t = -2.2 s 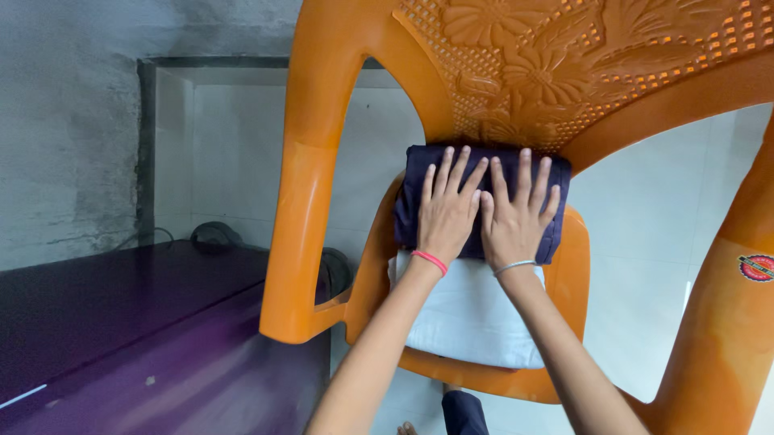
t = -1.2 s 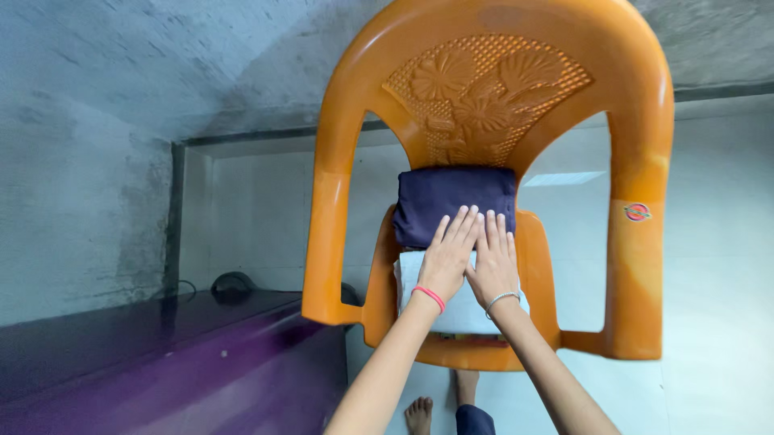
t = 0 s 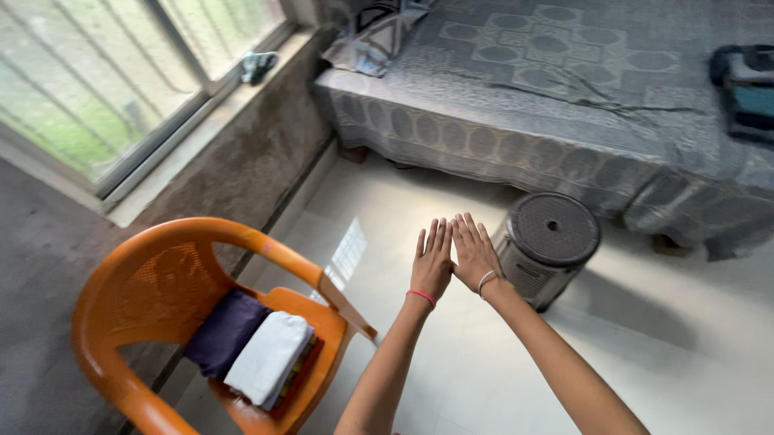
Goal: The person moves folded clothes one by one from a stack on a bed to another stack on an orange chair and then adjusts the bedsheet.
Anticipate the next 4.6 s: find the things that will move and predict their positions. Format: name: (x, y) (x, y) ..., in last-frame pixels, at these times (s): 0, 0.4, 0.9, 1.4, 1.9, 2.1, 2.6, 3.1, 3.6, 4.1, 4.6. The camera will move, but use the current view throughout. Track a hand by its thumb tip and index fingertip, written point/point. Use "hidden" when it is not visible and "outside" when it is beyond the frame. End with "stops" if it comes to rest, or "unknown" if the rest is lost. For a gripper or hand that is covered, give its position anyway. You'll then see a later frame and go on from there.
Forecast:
folded grey polo shirt with dark collar: (752, 64) (752, 64) (752, 64) (752, 64) (752, 64) (752, 64) (752, 64) (752, 64) outside outside outside
left hand: (443, 261)/(448, 223) (644, 212)/(657, 166) outside outside outside outside outside (753, 7)/(745, 14) (734, 37)/(707, 51) (736, 35)/(723, 54) (737, 3)/(728, 9)
right hand: (449, 260)/(454, 220) (632, 208)/(664, 164) outside outside outside outside outside outside outside outside outside

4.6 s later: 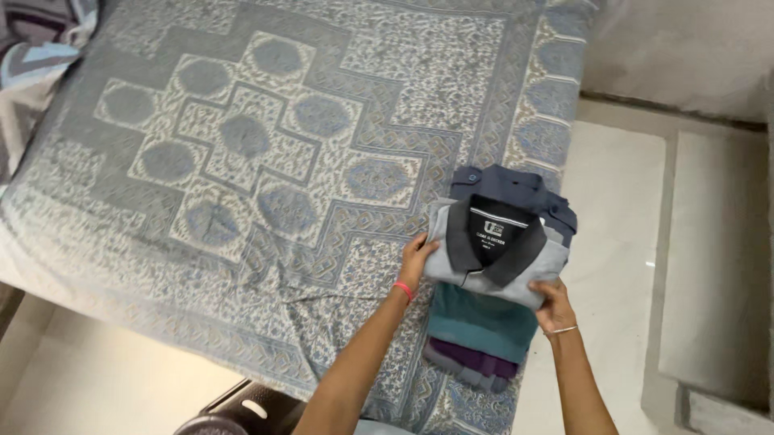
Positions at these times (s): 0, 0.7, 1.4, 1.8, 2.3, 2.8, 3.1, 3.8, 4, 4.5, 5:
folded grey polo shirt with dark collar: (496, 253) (331, 338) outside outside outside outside outside outside outside outside outside
left hand: (437, 244)/(437, 235) (274, 339)/(290, 335) outside outside outside outside outside outside outside outside outside
right hand: (534, 281)/(537, 266) (369, 274)/(371, 278) outside outside outside outside outside outside outside outside outside

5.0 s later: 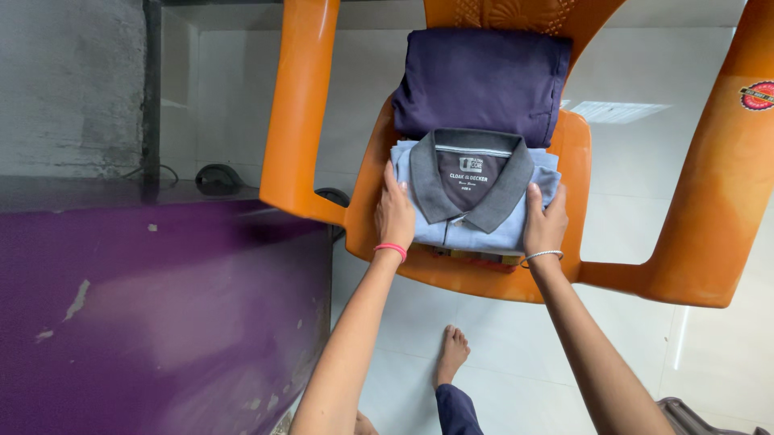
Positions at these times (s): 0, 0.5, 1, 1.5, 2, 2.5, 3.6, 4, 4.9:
left hand: (403, 184)/(387, 162) (450, 187)/(435, 153) (458, 180)/(441, 146) (491, 289)/(522, 244) outside outside unknown
right hand: (533, 183)/(546, 181) (484, 185)/(519, 152) (488, 178)/(525, 145) (490, 280)/(540, 230) outside outside unknown

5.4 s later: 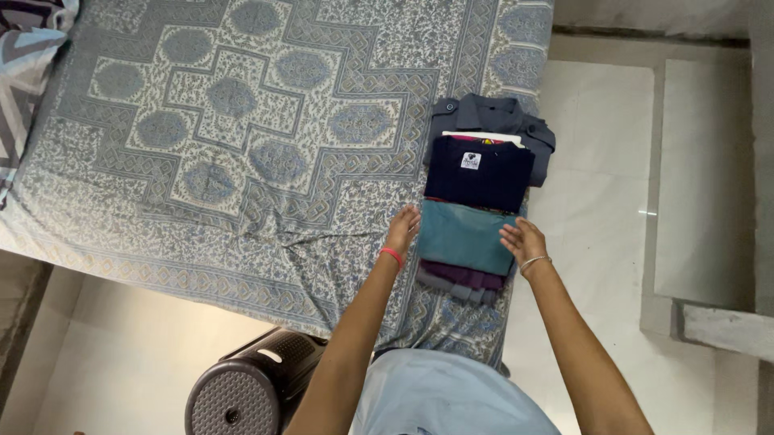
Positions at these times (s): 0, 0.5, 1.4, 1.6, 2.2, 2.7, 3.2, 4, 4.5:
folded navy T-shirt with white label: (479, 174) (479, 185) (463, 206) (457, 209) (373, 276) (249, 398) outside outside outside
left hand: (415, 210)/(415, 205) (423, 204)/(421, 201) (409, 211)/(415, 209) (398, 216)/(405, 198) (314, 260)/(334, 250) (188, 400)/(216, 371) outside outside outside
right hand: (519, 219)/(517, 218) (518, 223)/(515, 225) (510, 220)/(507, 215) (511, 230)/(505, 218) (432, 227)/(424, 224) (301, 307)/(301, 303) (225, 386)/(233, 383) outside outside

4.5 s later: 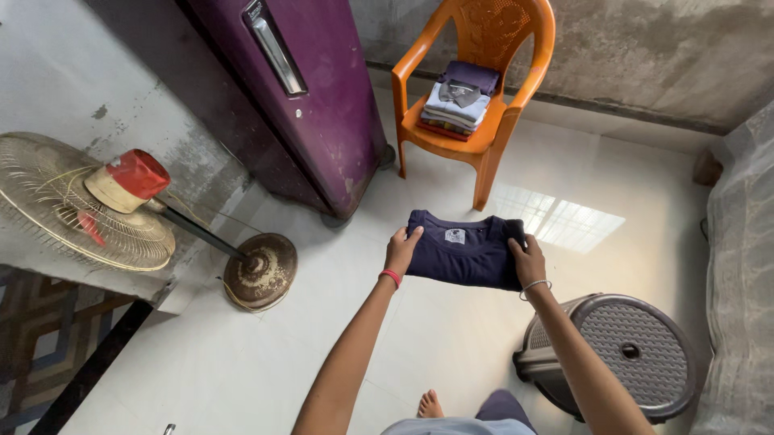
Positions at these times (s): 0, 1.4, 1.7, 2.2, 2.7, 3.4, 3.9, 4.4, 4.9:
folded navy T-shirt with white label: (464, 251) (444, 36) (443, 31) (453, 29) (454, 27) (451, 10) stops
left hand: (420, 228)/(417, 233) (422, 65)/(419, 66) (422, 67)/(422, 65) (432, 70)/(432, 70) (435, 73)/(430, 70) (457, 72)/(460, 59) (461, 66)/(471, 48) (504, 79)/(527, 58) (598, 194)/(644, 176)
right hand: (511, 239)/(517, 238) (476, 84)/(481, 83) (469, 84)/(474, 78) (480, 75)/(485, 72) (482, 77)/(491, 75) (459, 72)/(473, 64) (461, 75)/(479, 61) (503, 83)/(534, 61) (599, 198)/(656, 185)

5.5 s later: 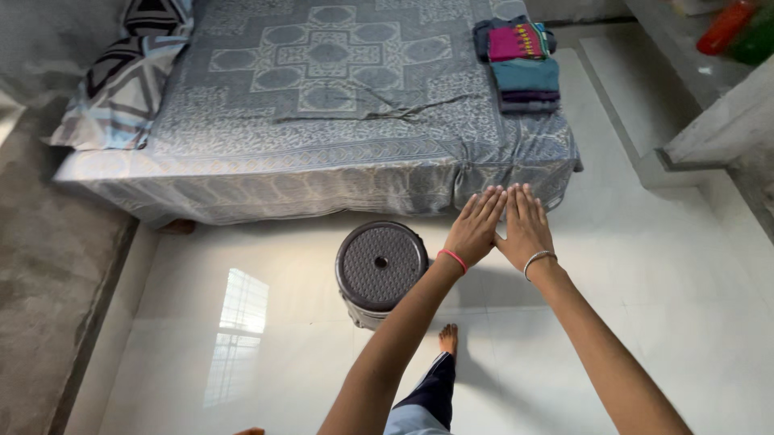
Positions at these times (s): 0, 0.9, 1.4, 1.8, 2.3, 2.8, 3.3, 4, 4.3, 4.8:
folded teal garment: (525, 75) (525, 75) (525, 75) (525, 75) (525, 75) (508, 79) (501, 84) (483, 75) (467, 75) (519, 104)
left hand: (494, 230)/(504, 193) (538, 136)/(541, 94) (514, 77)/(502, 65) (484, 101)/(480, 105) (484, 100)/(474, 109) (486, 91)/(483, 100) (472, 107)/(471, 113) (447, 94)/(443, 98) (429, 99)/(426, 106) (493, 116)/(477, 131)
right hand: (488, 234)/(513, 188) (531, 133)/(546, 93) (548, 79)/(550, 72) (541, 95)/(537, 101) (532, 100)/(528, 110) (518, 102)/(517, 120) (527, 98)/(525, 103) (508, 89)/(506, 89) (482, 83)/(477, 86) (492, 113)/(480, 126)

